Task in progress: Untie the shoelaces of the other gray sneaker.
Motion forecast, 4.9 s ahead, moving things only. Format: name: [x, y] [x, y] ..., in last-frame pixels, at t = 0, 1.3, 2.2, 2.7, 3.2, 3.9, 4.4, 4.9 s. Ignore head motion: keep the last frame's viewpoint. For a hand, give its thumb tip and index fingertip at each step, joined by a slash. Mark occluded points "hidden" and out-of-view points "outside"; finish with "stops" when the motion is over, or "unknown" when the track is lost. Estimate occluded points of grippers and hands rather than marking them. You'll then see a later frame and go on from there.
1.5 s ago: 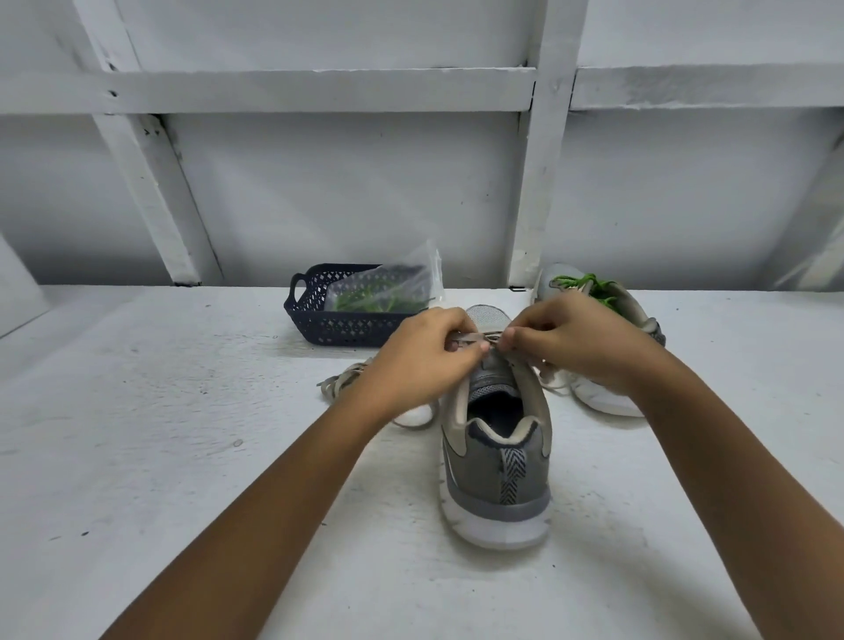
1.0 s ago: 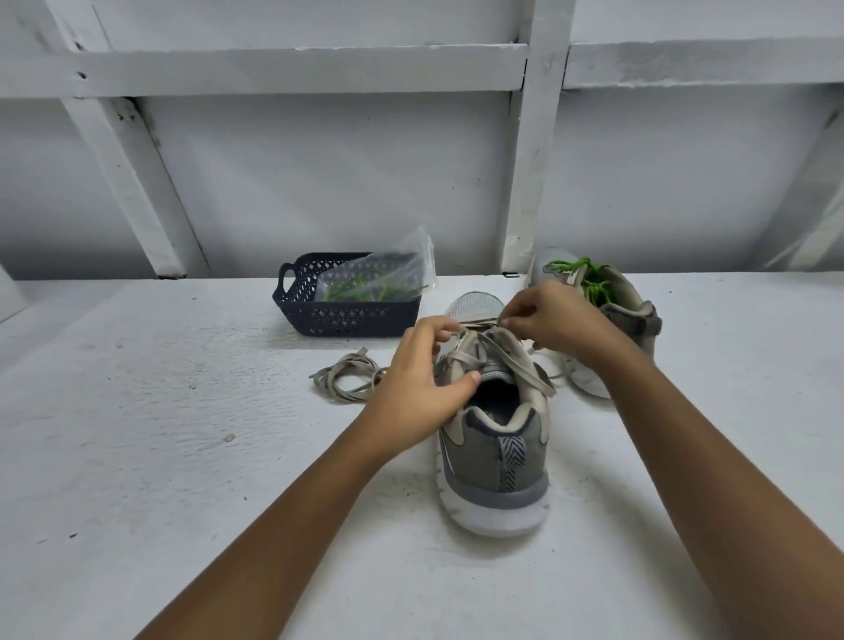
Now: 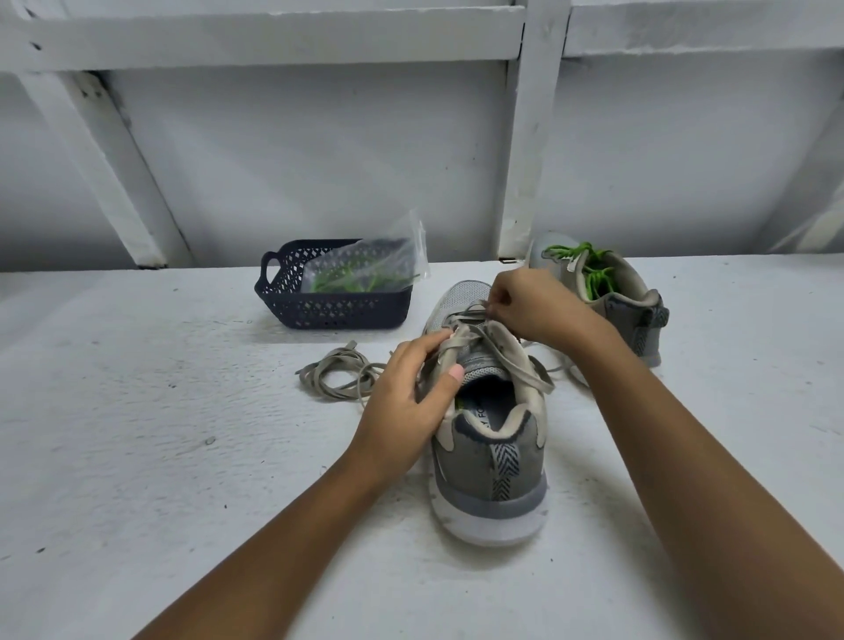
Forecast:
gray shoelace: [491, 329] [488, 317] [501, 317] [507, 311] [509, 310] [508, 311] [506, 310] [504, 318]
left hand: [460, 366]/[457, 332] [459, 373]/[452, 327] [455, 371]/[454, 335] [453, 368]/[455, 337] [454, 370]/[456, 338] [454, 368]/[455, 335] [453, 365]/[456, 334] [448, 300]/[458, 287]
right hand: [492, 299]/[497, 306] [492, 308]/[503, 321] [507, 298]/[502, 317] [522, 289]/[515, 296] [545, 284]/[539, 290] [539, 279]/[535, 277] [533, 289]/[518, 291] [498, 315]/[489, 319]

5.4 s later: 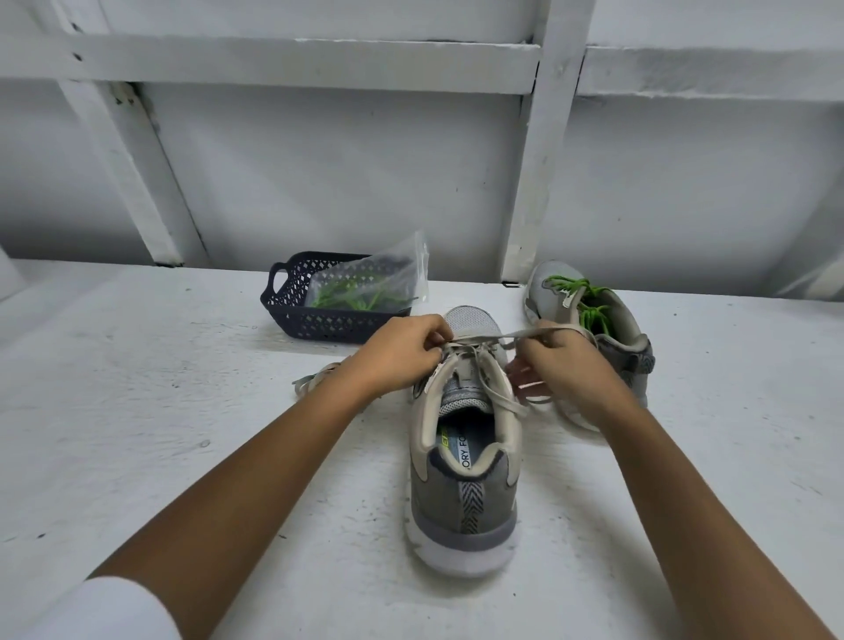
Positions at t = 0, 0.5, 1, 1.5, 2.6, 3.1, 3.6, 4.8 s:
gray shoelace: [492, 344] [501, 343] [494, 347] [480, 351] [469, 345] [462, 340] [462, 335] [439, 339]
left hand: [438, 348]/[451, 338] [441, 348]/[447, 346] [444, 345]/[447, 346] [446, 347]/[450, 353] [449, 314]/[457, 322] [449, 333]/[437, 334] [437, 294]/[441, 300] [373, 265]/[379, 249]
right hand: [522, 342]/[509, 350] [598, 280]/[581, 289] [562, 339]/[550, 322] [498, 348]/[498, 344] [476, 355]/[471, 358] [472, 348]/[463, 343] [475, 349]/[467, 357] [497, 332]/[489, 347]

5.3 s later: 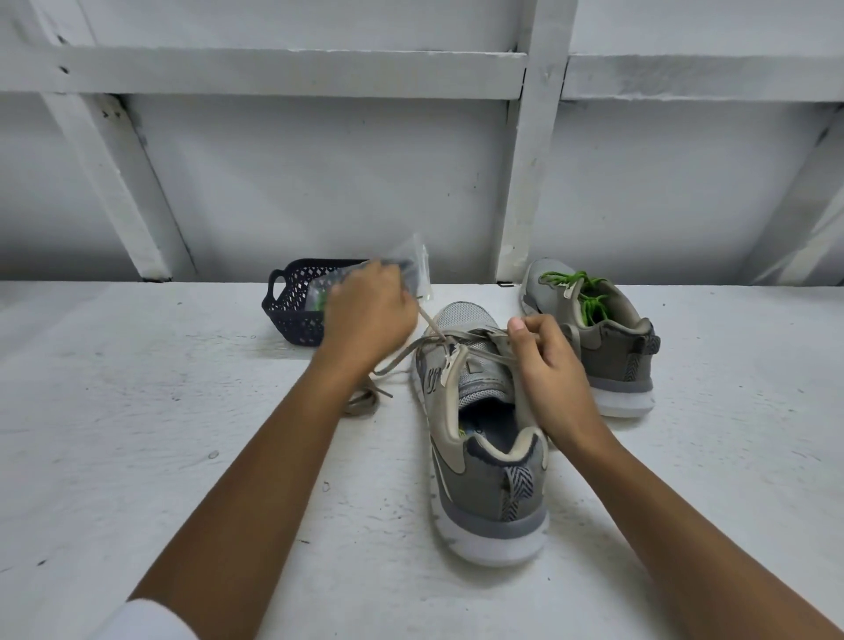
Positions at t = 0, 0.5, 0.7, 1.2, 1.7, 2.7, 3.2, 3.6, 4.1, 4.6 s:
gray shoelace: [442, 338] [463, 342] [460, 342] [463, 340] [435, 335] [469, 337] [479, 331] [476, 328] [473, 330] [476, 318]
left hand: [404, 281]/[397, 277] [445, 331]/[445, 331] [437, 322]/[432, 321] [440, 334]/[438, 335] [401, 289]/[404, 292] [454, 319]/[459, 324] [456, 306]/[458, 306] [452, 296]/[447, 287] [464, 368]/[453, 336] [468, 363]/[460, 336]
right hand: [515, 317]/[505, 337] [507, 315]/[497, 337] [511, 317]/[497, 334] [502, 326]/[493, 337] [501, 333]/[493, 339] [496, 336]/[497, 339] [521, 327]/[497, 332] [490, 320]/[488, 325] [484, 322]/[482, 325] [489, 316]/[493, 327]

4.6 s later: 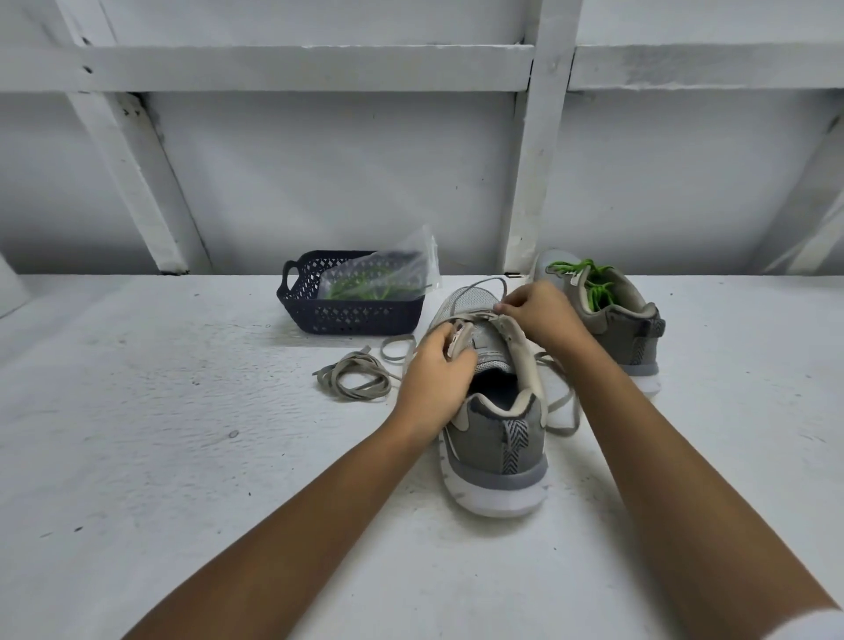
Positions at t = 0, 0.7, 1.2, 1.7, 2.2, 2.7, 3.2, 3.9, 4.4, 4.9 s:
gray shoelace: [484, 306] [495, 296] [496, 299] [512, 282] [506, 293] [494, 309] [501, 303] [520, 314] [485, 314] [478, 299]
left hand: [477, 347]/[469, 322] [466, 350]/[466, 320] [464, 352]/[467, 325] [463, 348]/[462, 318] [463, 350]/[462, 320] [463, 351]/[465, 319] [463, 349]/[460, 320] [478, 332]/[466, 324] [455, 313]/[454, 321] [443, 251]/[434, 257]
right hand: [497, 303]/[501, 315] [510, 285]/[507, 303] [514, 305]/[507, 318] [562, 241]/[543, 249] [534, 255]/[524, 273] [496, 304]/[502, 316] [506, 278]/[517, 314] [533, 253]/[542, 298] [509, 337]/[500, 321] [517, 344]/[508, 324]

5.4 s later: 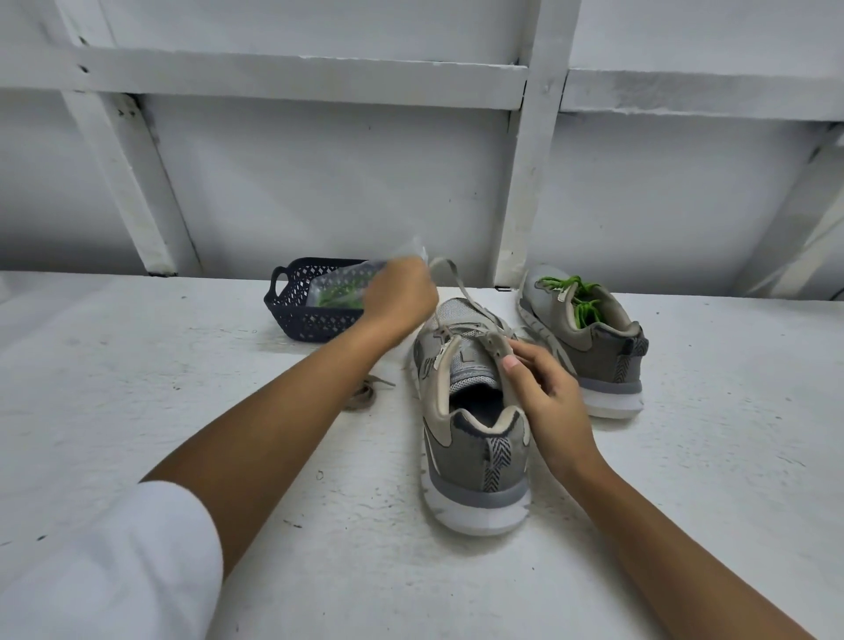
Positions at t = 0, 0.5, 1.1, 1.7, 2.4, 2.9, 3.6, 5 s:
gray shoelace: [462, 310] [467, 318] [467, 317] [443, 305] [437, 286] [458, 313] [462, 314] [500, 311]
left hand: [418, 270]/[415, 283] [435, 311]/[431, 325] [429, 322]/[415, 331] [420, 241]/[407, 268] [410, 223]/[407, 242] [429, 321]/[426, 330] [435, 323]/[431, 327] [439, 239]/[417, 236]
right hand: [503, 357]/[495, 338] [502, 358]/[495, 340] [502, 355]/[492, 339] [501, 357]/[490, 340] [504, 357]/[496, 341] [501, 356]/[492, 340] [501, 355]/[492, 340] [550, 276]/[543, 281]

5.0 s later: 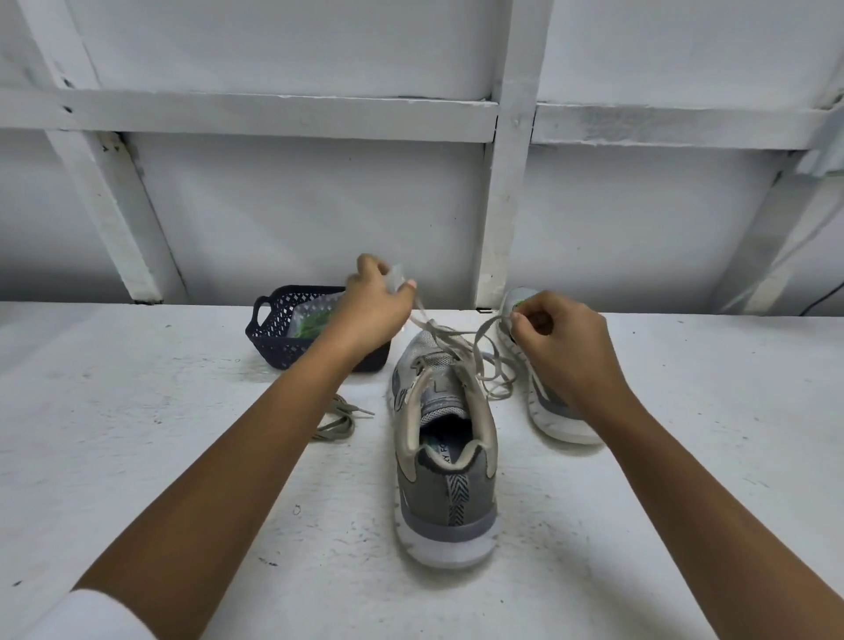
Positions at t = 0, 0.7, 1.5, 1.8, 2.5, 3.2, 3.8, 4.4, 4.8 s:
gray shoelace: [472, 343] [480, 340] [476, 328] [484, 325] [422, 300] [446, 288] [473, 300] [437, 272] [449, 290]
left hand: [412, 274]/[392, 270] [474, 275]/[483, 292] [454, 238]/[468, 267] [468, 218]/[472, 270] [405, 207]/[447, 216] [404, 155]/[446, 160] [491, 242]/[527, 288] [435, 230]/[478, 248] [462, 233]/[502, 267]
right hand: [517, 310]/[512, 314] [441, 328]/[449, 289] [459, 236]/[472, 261] [459, 213]/[468, 246] [425, 324]/[455, 344] [450, 302]/[446, 336] [479, 218]/[484, 237] [442, 260]/[444, 275] [460, 284]/[466, 297]

